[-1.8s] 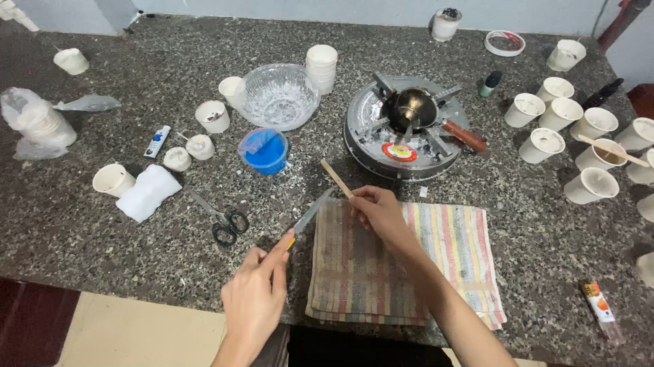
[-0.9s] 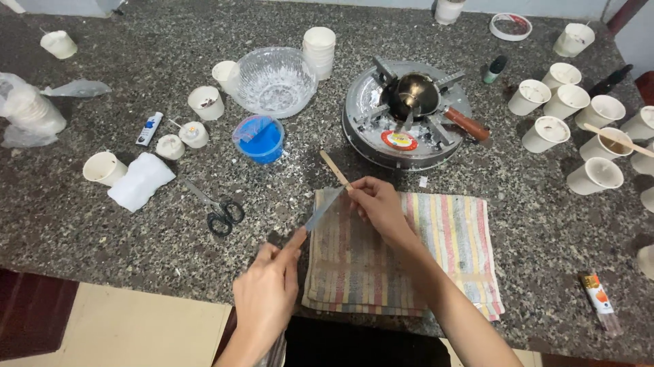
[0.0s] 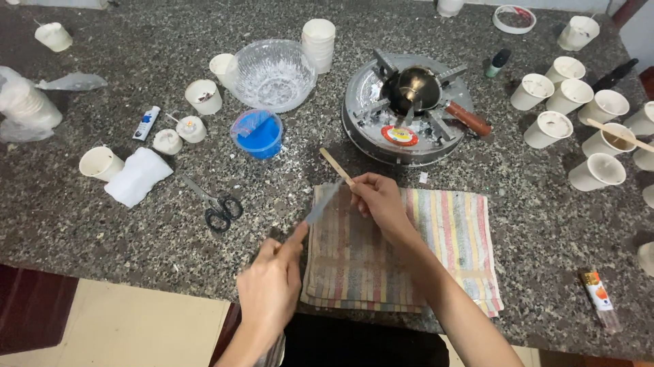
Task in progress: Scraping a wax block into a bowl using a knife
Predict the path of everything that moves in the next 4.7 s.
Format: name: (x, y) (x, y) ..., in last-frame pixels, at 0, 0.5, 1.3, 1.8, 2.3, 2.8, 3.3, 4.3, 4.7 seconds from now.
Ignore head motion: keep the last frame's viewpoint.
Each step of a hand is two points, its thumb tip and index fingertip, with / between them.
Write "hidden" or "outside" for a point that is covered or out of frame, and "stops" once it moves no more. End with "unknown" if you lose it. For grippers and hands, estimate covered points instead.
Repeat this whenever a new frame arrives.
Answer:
yellow-handled knife: (308, 221) (296, 214) (286, 222) (287, 219) (290, 225) (293, 218) (288, 213) (304, 219) (301, 216)
flat wooden stick: (338, 169) (334, 169) (328, 157) (328, 163) (332, 156) (335, 158) (332, 161) (334, 156) (337, 160)
left hand: (290, 251)/(301, 224) (279, 242)/(291, 215) (267, 234)/(284, 226) (272, 239)/(280, 214) (273, 241)/(290, 210) (277, 247)/(288, 221) (275, 240)/(285, 216) (281, 245)/(297, 218) (280, 240)/(295, 215)
right hand: (352, 184)/(351, 190) (349, 185)/(347, 192) (353, 180)/(347, 184) (365, 185)/(348, 173) (352, 179)/(345, 183) (354, 180)/(348, 182) stops

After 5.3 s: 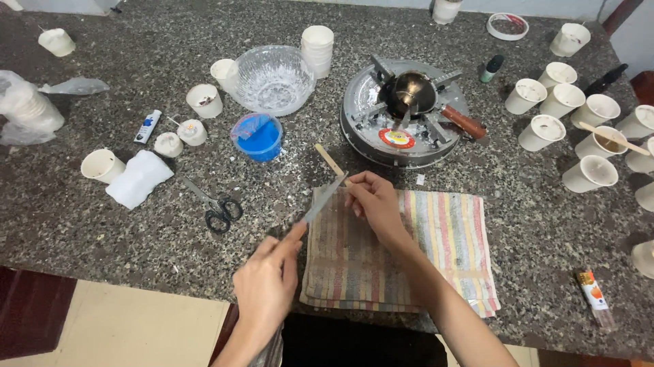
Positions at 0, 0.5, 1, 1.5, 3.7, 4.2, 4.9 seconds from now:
yellow-handled knife: (306, 219) (286, 207) (274, 199) (292, 219) hidden hidden (288, 205)
flat wooden stick: (332, 164) (334, 167) (330, 167) (333, 163) outside hidden hidden
left hand: (283, 250)/(300, 224) (272, 229)/(278, 204) (264, 223)/(269, 200) (279, 247)/(288, 222) unknown
right hand: (350, 184)/(349, 190) (351, 184)/(348, 189) (348, 183)/(345, 190) (349, 181)/(348, 188) outside outside (578, 191)/(566, 171)

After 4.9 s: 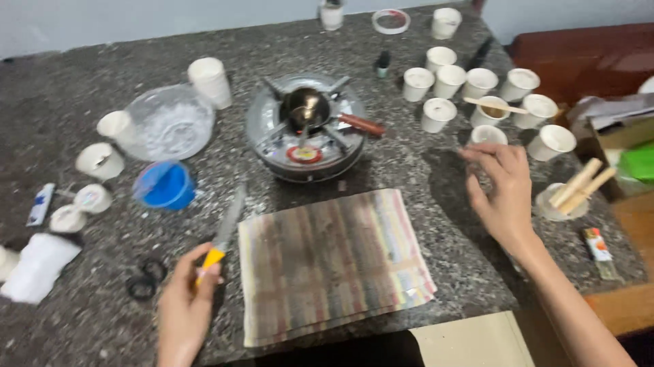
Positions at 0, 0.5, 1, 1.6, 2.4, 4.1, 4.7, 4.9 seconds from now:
yellow-handled knife: (219, 247) (221, 285) (206, 283) (241, 279) (219, 270) (222, 260) stops
left hand: (213, 269)/(208, 247) (208, 310)/(211, 284) (189, 303)/(192, 280) (216, 301)/(227, 274) (193, 289)/(192, 266) (210, 239)/(224, 202) (199, 255)/(141, 225) (161, 234)/(103, 200)
right hand: (475, 168)/(461, 152) (403, 194)/(400, 188) (395, 204)/(395, 196) (393, 203)/(393, 196) (407, 181)/(407, 168) (318, 189)/(285, 157) (386, 159)/(354, 115) (391, 201)/(398, 153)

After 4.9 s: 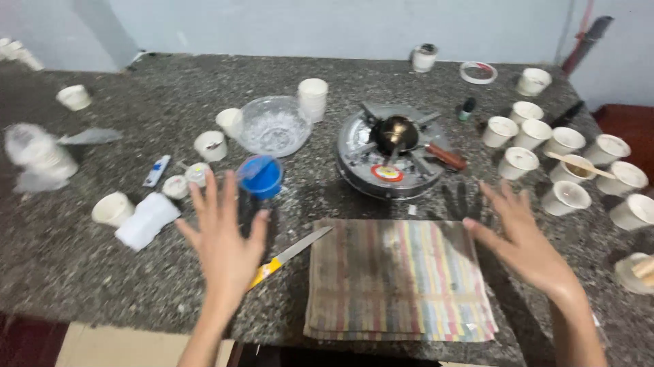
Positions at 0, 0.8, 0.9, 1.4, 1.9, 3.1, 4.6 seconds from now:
orange and white lighter: (588, 317) (588, 317) (588, 317) (588, 317) (648, 332) outside outside
left hand: (263, 211)/(228, 172) (476, 120)/(474, 73) (446, 105)/(436, 57) (429, 166)/(428, 130) (468, 192)/(475, 160) (457, 196)/(458, 164) (372, 235)/(382, 221)
right hand: (468, 227)/(476, 186) outside outside (620, 304)/(619, 264) (628, 340)/outside outside (579, 270)/(589, 275)

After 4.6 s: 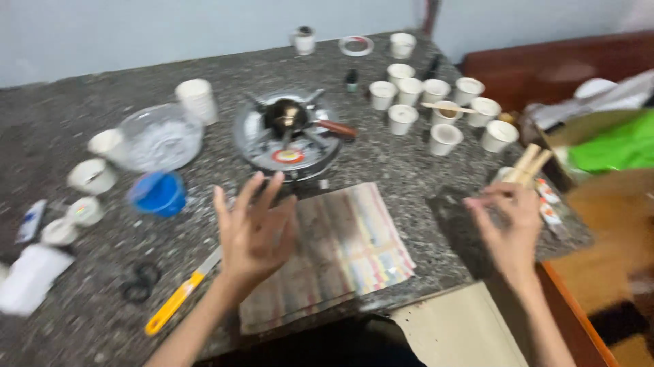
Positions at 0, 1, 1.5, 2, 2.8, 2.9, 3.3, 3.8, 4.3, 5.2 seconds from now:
white wax block with wick: (86, 211) (86, 211) (86, 211) (108, 203) (287, 174) (322, 183) (354, 185) (364, 188) (372, 186) (409, 173)
clear glass bowl: (159, 139) (159, 139) (159, 139) (159, 139) (159, 139) (159, 139) (159, 139) (159, 139) (182, 127) (350, 240)
left hand: (288, 218)/(293, 202) (79, 280)/(38, 262) (88, 207)/(56, 189) (107, 198)/(84, 194) (310, 196)/(298, 167) (332, 199)/(321, 166) (352, 211)/(335, 168) (184, 165)/(163, 148) (194, 150)/(193, 147) (313, 285)/(319, 278)
right hand: (469, 202)/(476, 204) (338, 184)/(337, 176) unknown

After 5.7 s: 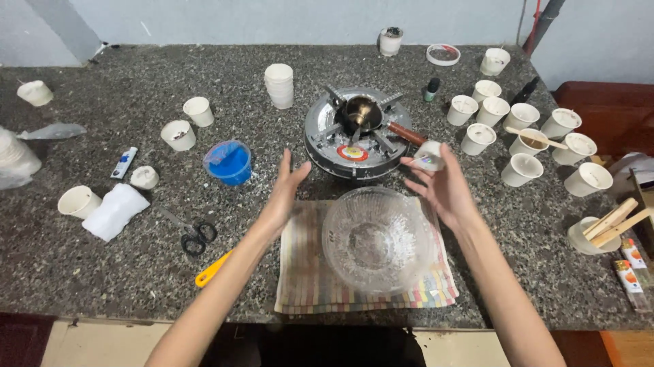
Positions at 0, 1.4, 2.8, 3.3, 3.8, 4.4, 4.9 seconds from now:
yellow-handled knife: (227, 261) (247, 243) (308, 147) (325, 136) (370, 173) (315, 198) (320, 166)
white wax block with wick: (430, 156) (433, 171) (389, 189) (383, 176) (392, 176) (404, 186) (405, 143)
clear glass bowl: (377, 240) (377, 240) (377, 240) (377, 240) (377, 240) (368, 221) (367, 204)
round portable gas stove: (358, 134) (351, 114) stops
left hand: (309, 160)/(284, 149) (249, 259)/(230, 251) (320, 169)/(305, 168) (329, 144)/(342, 175) (364, 148)/(365, 191) (328, 203)/(329, 204) (340, 168)/(327, 172)
right hand: (447, 141)/(419, 147) (445, 155)/(410, 170) (374, 208)/(379, 178) (372, 197)/(391, 165) (410, 146)/(368, 172) (417, 173)/(392, 179) (429, 111)/(392, 147)

